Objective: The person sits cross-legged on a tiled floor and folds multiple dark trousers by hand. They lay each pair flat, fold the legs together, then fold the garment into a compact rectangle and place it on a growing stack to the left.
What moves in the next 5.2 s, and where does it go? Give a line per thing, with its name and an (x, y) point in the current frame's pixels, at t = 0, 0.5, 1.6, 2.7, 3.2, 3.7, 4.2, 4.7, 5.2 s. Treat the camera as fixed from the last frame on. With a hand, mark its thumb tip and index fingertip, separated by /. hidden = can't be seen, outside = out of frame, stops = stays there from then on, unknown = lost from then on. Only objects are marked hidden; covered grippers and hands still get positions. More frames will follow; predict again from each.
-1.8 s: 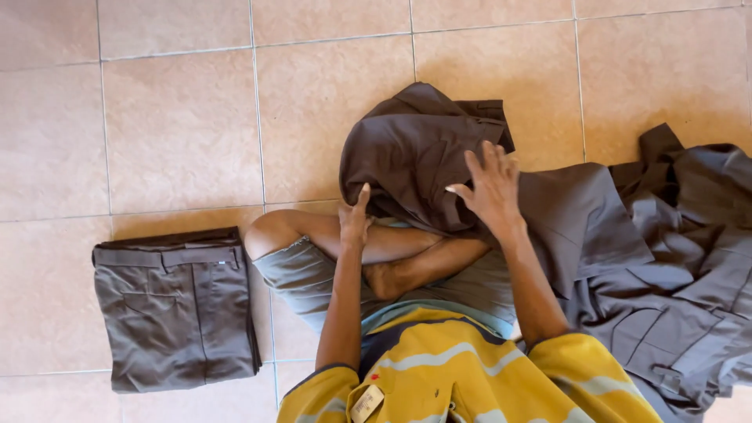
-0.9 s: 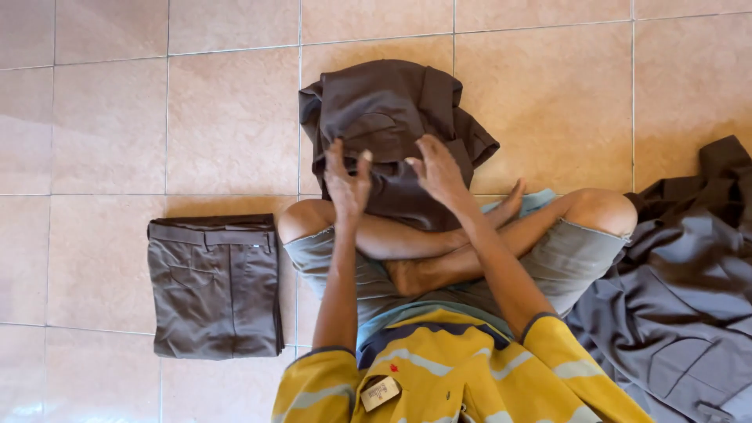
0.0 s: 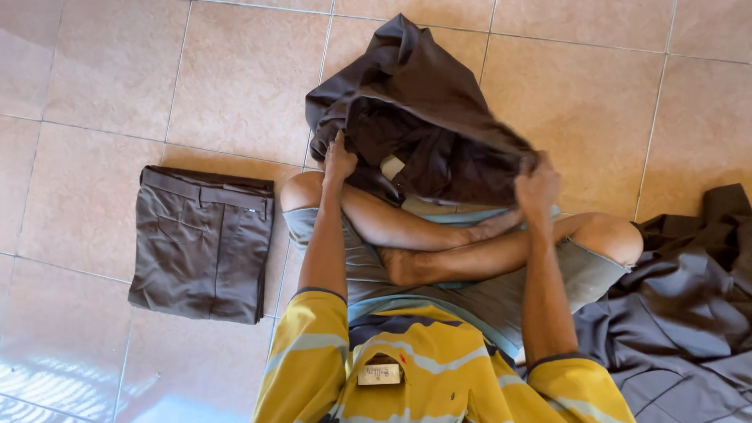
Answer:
dark brown trousers: (417, 123) (442, 117) (435, 99) (409, 130) (405, 138) (400, 132) (399, 131) (390, 131) (392, 133)
left hand: (348, 155)/(339, 131) (408, 158)/(406, 156) (339, 135)/(340, 135) (410, 160)/(408, 158) (402, 199)/(403, 187) (429, 183)/(429, 162) (437, 201)/(440, 178) (323, 124)/(330, 127) (347, 94)/(347, 93)
right hand: (527, 160)/(534, 155) (446, 189)/(470, 145) (477, 185)/(491, 158) (511, 152)/(520, 151) (474, 184)/(478, 174) (443, 200)/(445, 190) (446, 203)/(434, 191) (478, 221)/(470, 187) (487, 174)/(508, 198)

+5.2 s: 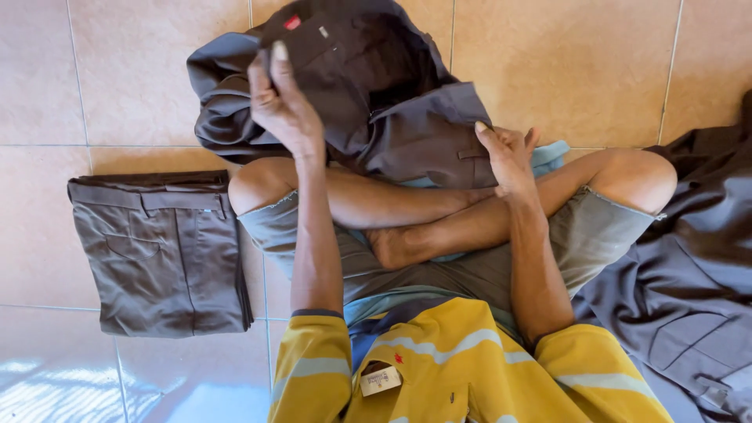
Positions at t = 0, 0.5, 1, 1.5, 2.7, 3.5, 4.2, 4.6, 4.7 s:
dark brown trousers: (353, 94) (380, 85) (378, 85) (379, 87) (374, 69) (408, 36) (479, 51) (480, 63) (481, 61)
left hand: (278, 53)/(280, 51) (459, 119)/(468, 103) (453, 119)/(466, 107) (451, 121)/(466, 110) (446, 54)/(431, 45) (223, 98)/(210, 117) (223, 113)/(216, 131) (227, 111)/(224, 123) (221, 109)/(214, 124)
right hand: (478, 123)/(507, 149) (467, 149)/(470, 135) (471, 142)/(469, 126) (474, 137)/(474, 119) (386, 135)/(392, 108) (512, 99)/(510, 82) (560, 108)/(557, 113) (517, 107)/(537, 80) (496, 97)/(500, 88)

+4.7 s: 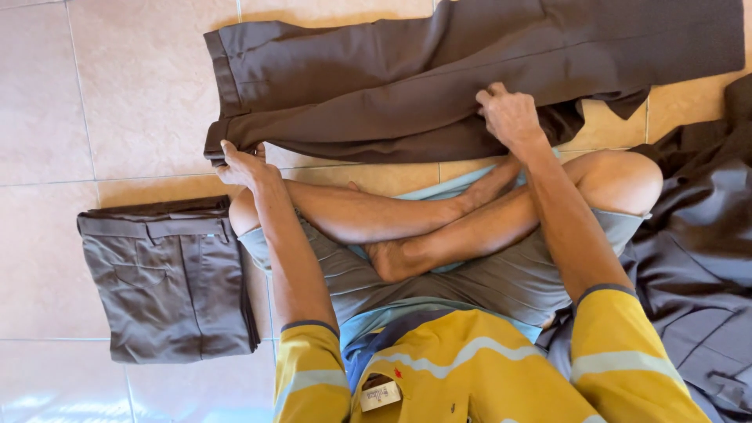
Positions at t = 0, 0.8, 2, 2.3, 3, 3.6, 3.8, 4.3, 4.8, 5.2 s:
dark brown trousers: (464, 80) (450, 76) (452, 52) (378, 38) (298, 101) (259, 29) (337, 69) (345, 78) stops
left hand: (221, 140)/(216, 155) (211, 144)/(204, 166) (421, 100)/(425, 85) (265, 56)/(265, 26) (226, 109)/(231, 92) (123, 58)/(122, 19) (222, 162)/(216, 142) (317, 129)/(316, 115) (339, 133)/(339, 136) (331, 137)/(334, 135)
right hand: (483, 112)/(486, 104) (482, 129)/(484, 115) (493, 88)/(490, 85) (481, 98)/(480, 88) (515, 85)/(511, 81) (593, 53)/(572, 31) (497, 115)/(486, 104) (505, 105)/(511, 106) (524, 94)/(527, 102) (515, 88)/(532, 100)

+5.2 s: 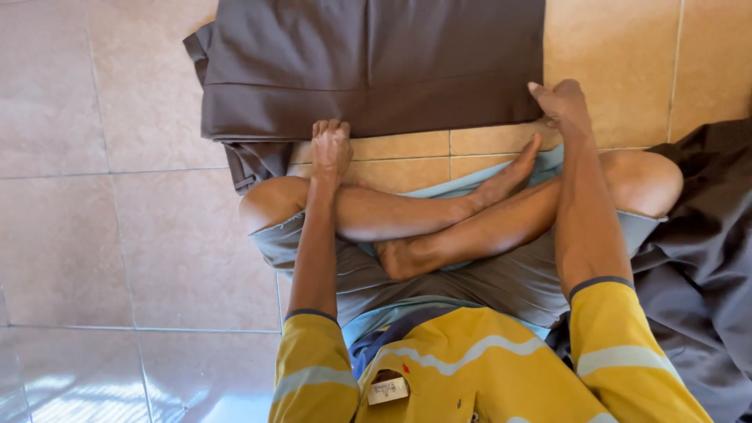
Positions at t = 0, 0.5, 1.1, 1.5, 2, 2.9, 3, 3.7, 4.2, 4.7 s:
dark brown trousers: (358, 73) (362, 78) (371, 78) (359, 75) (317, 81) (375, 72) (375, 73) (340, 74) (368, 79) (393, 79)
left hand: (342, 137)/(345, 134) (342, 143)/(344, 138) (360, 144)/(315, 119) (387, 155)/(394, 129) (391, 158)/(396, 136) (401, 153)/(408, 129) (400, 152)/(406, 123) (404, 157)/(409, 131) (416, 158)/(402, 149) (405, 125)/(392, 117)
right hand: (531, 88)/(548, 100) (515, 94)/(552, 102) (536, 89)/(562, 99) (540, 73)/(549, 73) (452, 84)/(471, 84) (501, 96)/(524, 83) (508, 100)/(519, 89) (432, 70)/(426, 58) (549, 70)/(559, 68) (551, 85)/(591, 65)

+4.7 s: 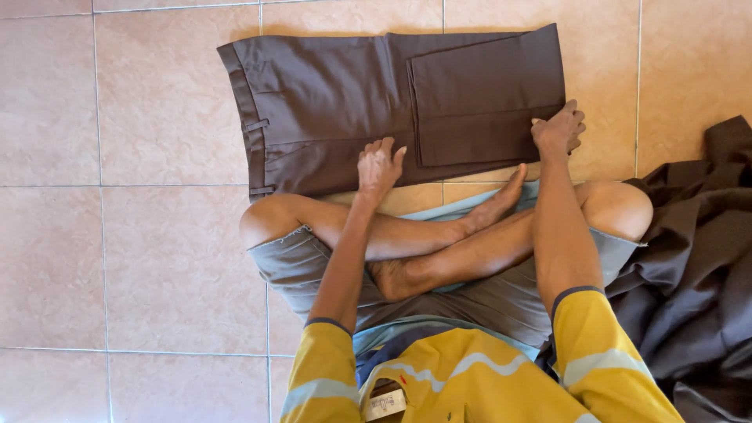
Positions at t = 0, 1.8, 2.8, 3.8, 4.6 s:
dark brown trousers: (394, 108) (331, 108) (400, 104) (310, 90) (390, 106)
left hand: (405, 150)/(392, 142) (392, 158)/(397, 169) (332, 147)/(328, 149) (278, 46)/(254, 22) (349, 142)/(339, 134)
right hand: (536, 121)/(571, 105) (395, 98)/(400, 98) (479, 122)/(485, 130) (457, 131)/(476, 138) (454, 136)/(468, 142)

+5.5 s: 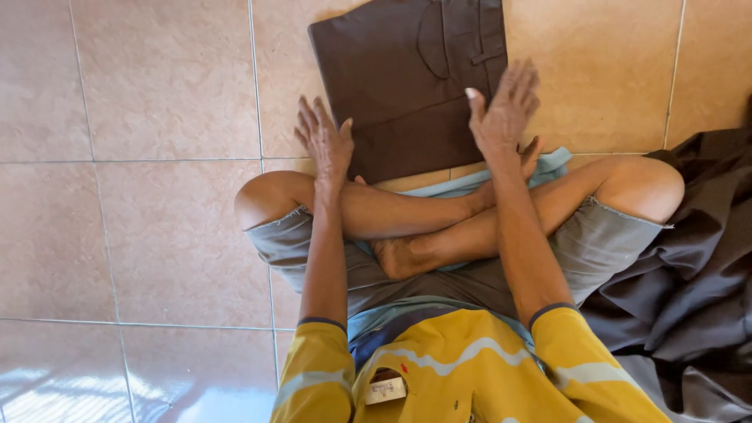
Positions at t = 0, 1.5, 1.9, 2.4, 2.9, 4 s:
dark brown trousers: (414, 85) (421, 82) (297, 119) (46, 320) (115, 305) (146, 284)
left hand: (351, 126)/(319, 104) (355, 107)/(339, 90) (225, 178)/(209, 187) (83, 364)/(92, 380) (181, 318)/(156, 345) (216, 241)/(175, 250)
right hand: (474, 90)/(519, 64) (503, 69)/(511, 71) (415, 36)/(420, 36) (112, 178)/(119, 174) (194, 228)/(162, 214) (266, 167)/(257, 128)

